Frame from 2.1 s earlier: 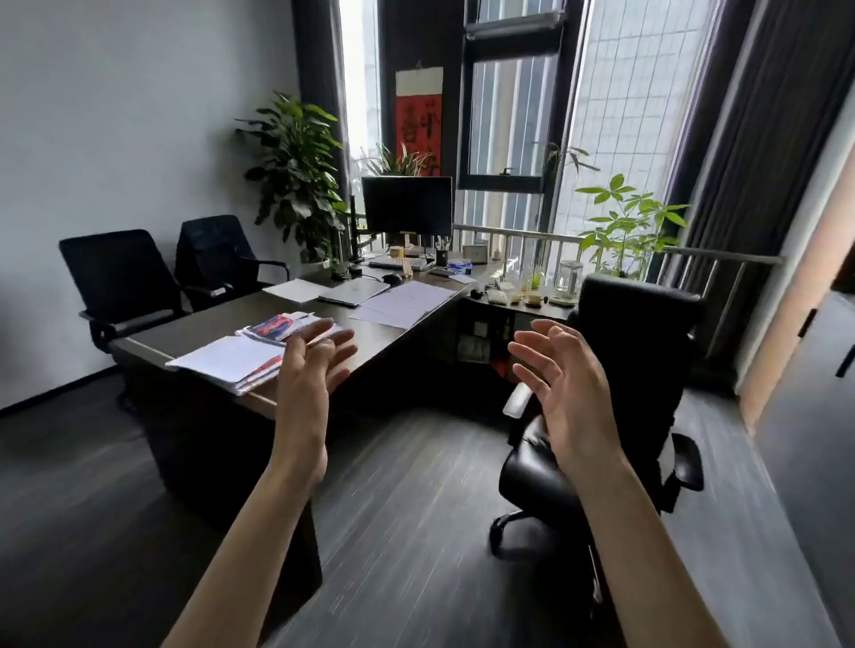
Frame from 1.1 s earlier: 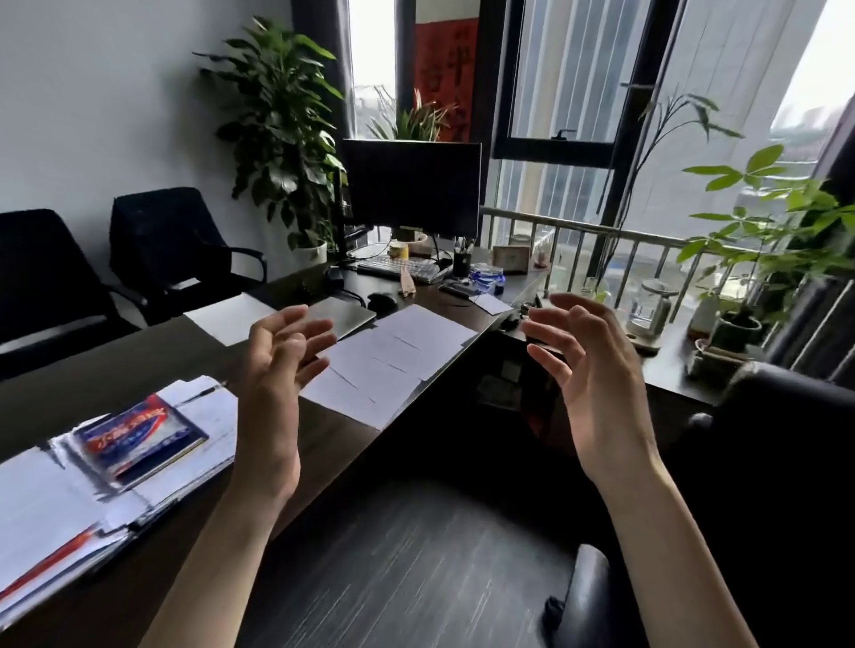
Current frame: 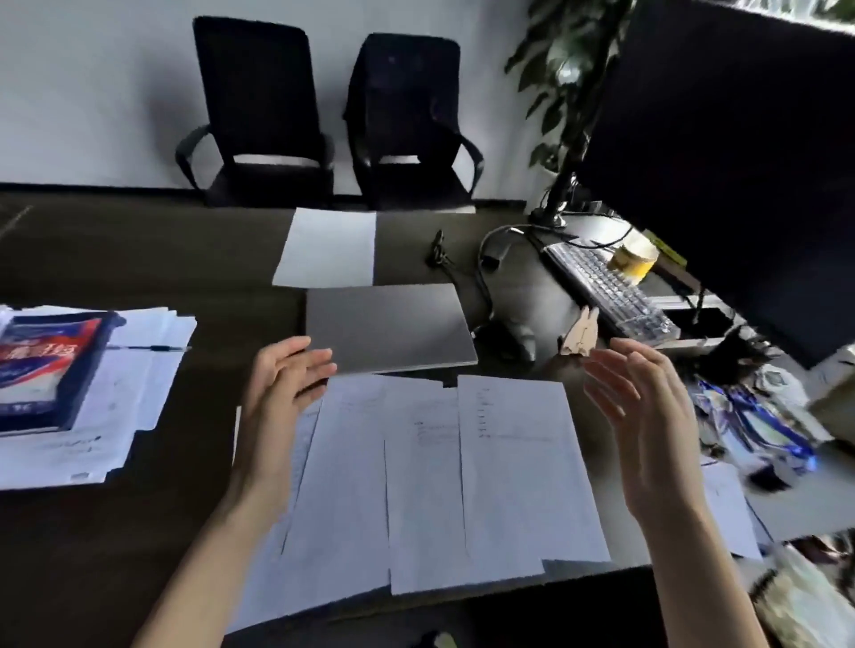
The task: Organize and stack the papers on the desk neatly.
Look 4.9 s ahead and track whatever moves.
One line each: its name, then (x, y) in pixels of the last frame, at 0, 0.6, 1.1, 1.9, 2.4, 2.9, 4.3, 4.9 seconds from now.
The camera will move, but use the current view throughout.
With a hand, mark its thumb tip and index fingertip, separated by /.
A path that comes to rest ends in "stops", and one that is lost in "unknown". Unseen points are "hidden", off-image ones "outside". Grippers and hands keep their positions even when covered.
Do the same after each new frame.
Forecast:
stack of printed white papers: (421, 484) (421, 484) (422, 486) (420, 482) (420, 471) (424, 482) (428, 477) (449, 372)
left hand: (302, 360)/(316, 337) (244, 486)/(210, 489) (303, 465)/(285, 471) (369, 473)/(378, 461) (367, 468)/(373, 452) (361, 473)/(366, 461) (369, 465)/(371, 470) (372, 405)/(383, 405)
right hand: (623, 356)/(608, 342) (555, 452)/(586, 445) (483, 476)/(514, 447) (462, 484)/(479, 444) (462, 465)/(474, 447) (485, 469)/(497, 483) (472, 468)/(471, 466) (510, 397)/(509, 391)

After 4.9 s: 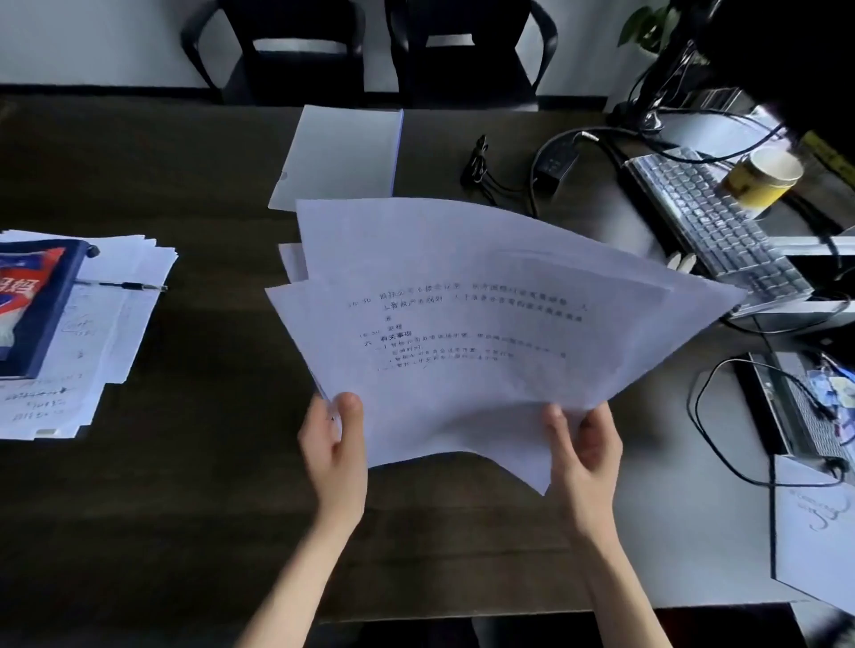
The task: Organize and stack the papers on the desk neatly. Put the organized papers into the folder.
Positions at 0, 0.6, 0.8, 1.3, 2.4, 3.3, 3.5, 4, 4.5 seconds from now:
stack of printed white papers: (461, 354) (476, 398) (474, 383) (465, 378) outside hidden hidden outside outside
left hand: (350, 392)/(361, 398) (376, 423)/(385, 409) (369, 408)/(368, 448) (371, 404)/(388, 418) unknown
right hand: (547, 403)/(547, 394) (544, 433)/(558, 422) (551, 413)/(553, 398) (536, 407)/(540, 414) outside unknown

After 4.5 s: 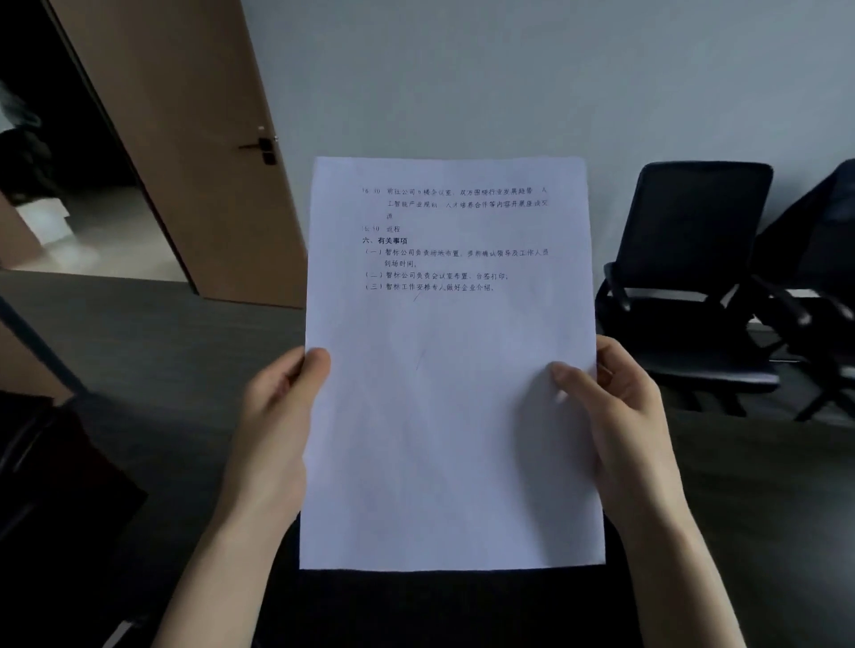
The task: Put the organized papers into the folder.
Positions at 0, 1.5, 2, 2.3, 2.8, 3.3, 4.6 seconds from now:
stack of printed white papers: (452, 354) outside outside outside outside outside outside
left hand: (331, 345)/(353, 342) outside outside outside outside outside outside
right hand: (550, 368)/(546, 351) outside outside outside outside outside outside

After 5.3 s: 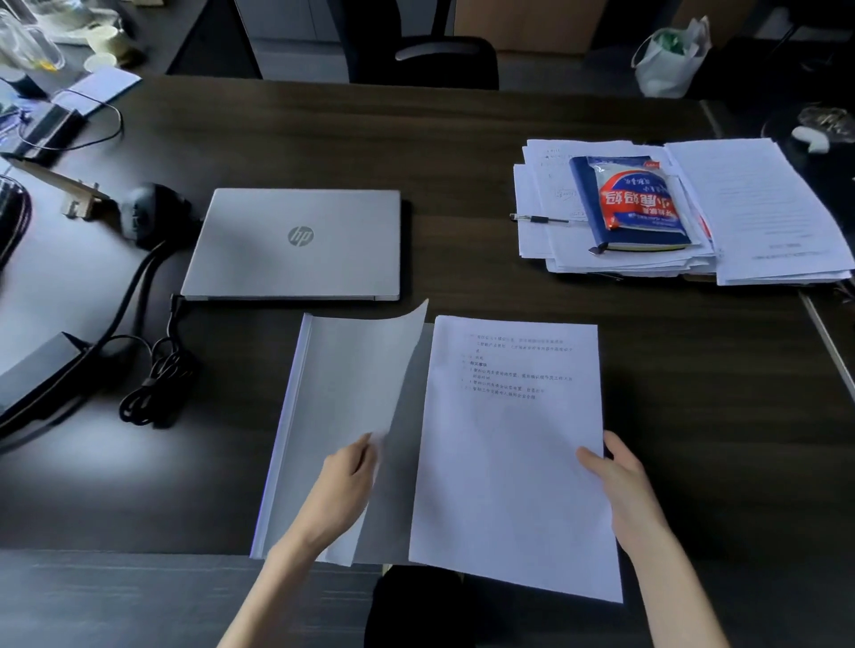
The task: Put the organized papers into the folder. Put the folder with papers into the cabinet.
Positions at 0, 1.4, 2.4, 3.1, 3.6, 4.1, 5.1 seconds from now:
stack of printed white papers: (514, 445) (405, 423) (392, 429) (459, 376) outside outside outside
translucent folder with blue spine: (345, 434) (371, 424) (389, 429) (454, 373) outside outside outside
left hand: (370, 440)/(374, 466) (407, 430)/(435, 438) (315, 435)/(324, 419) (353, 366)/(361, 341) outside outside outside
right hand: (573, 447)/(574, 431) (451, 419)/(444, 404) (466, 422)/(474, 423) (554, 384)/(570, 352) outside unknown

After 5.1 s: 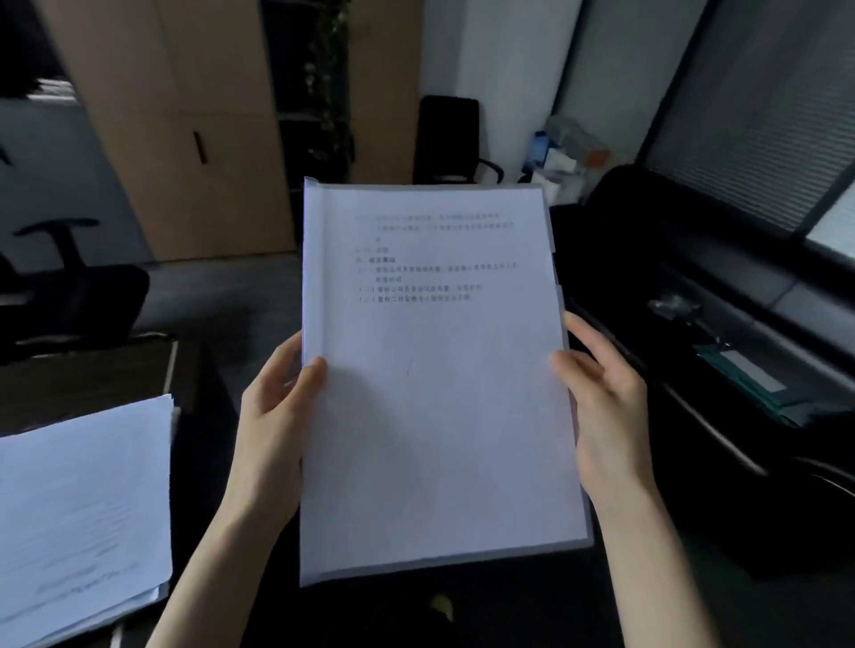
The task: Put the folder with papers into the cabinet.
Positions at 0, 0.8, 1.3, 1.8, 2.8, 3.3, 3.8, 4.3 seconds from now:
stack of printed white papers: (441, 371) (276, 164) (195, 105) (138, 68) outside outside outside outside
translucent folder with blue spine: (437, 371) (275, 164) (194, 105) (136, 68) outside outside outside outside
left hand: (323, 359)/(336, 329) (219, 163)/(219, 149) (147, 101)/(149, 88) (97, 66)/(95, 56) outside outside outside outside
right hand: (548, 355)/(555, 311) (322, 158)/(320, 137) (233, 102)/(230, 84) (169, 66)/(165, 50) (15, 29)/(8, 15) outside outside outside

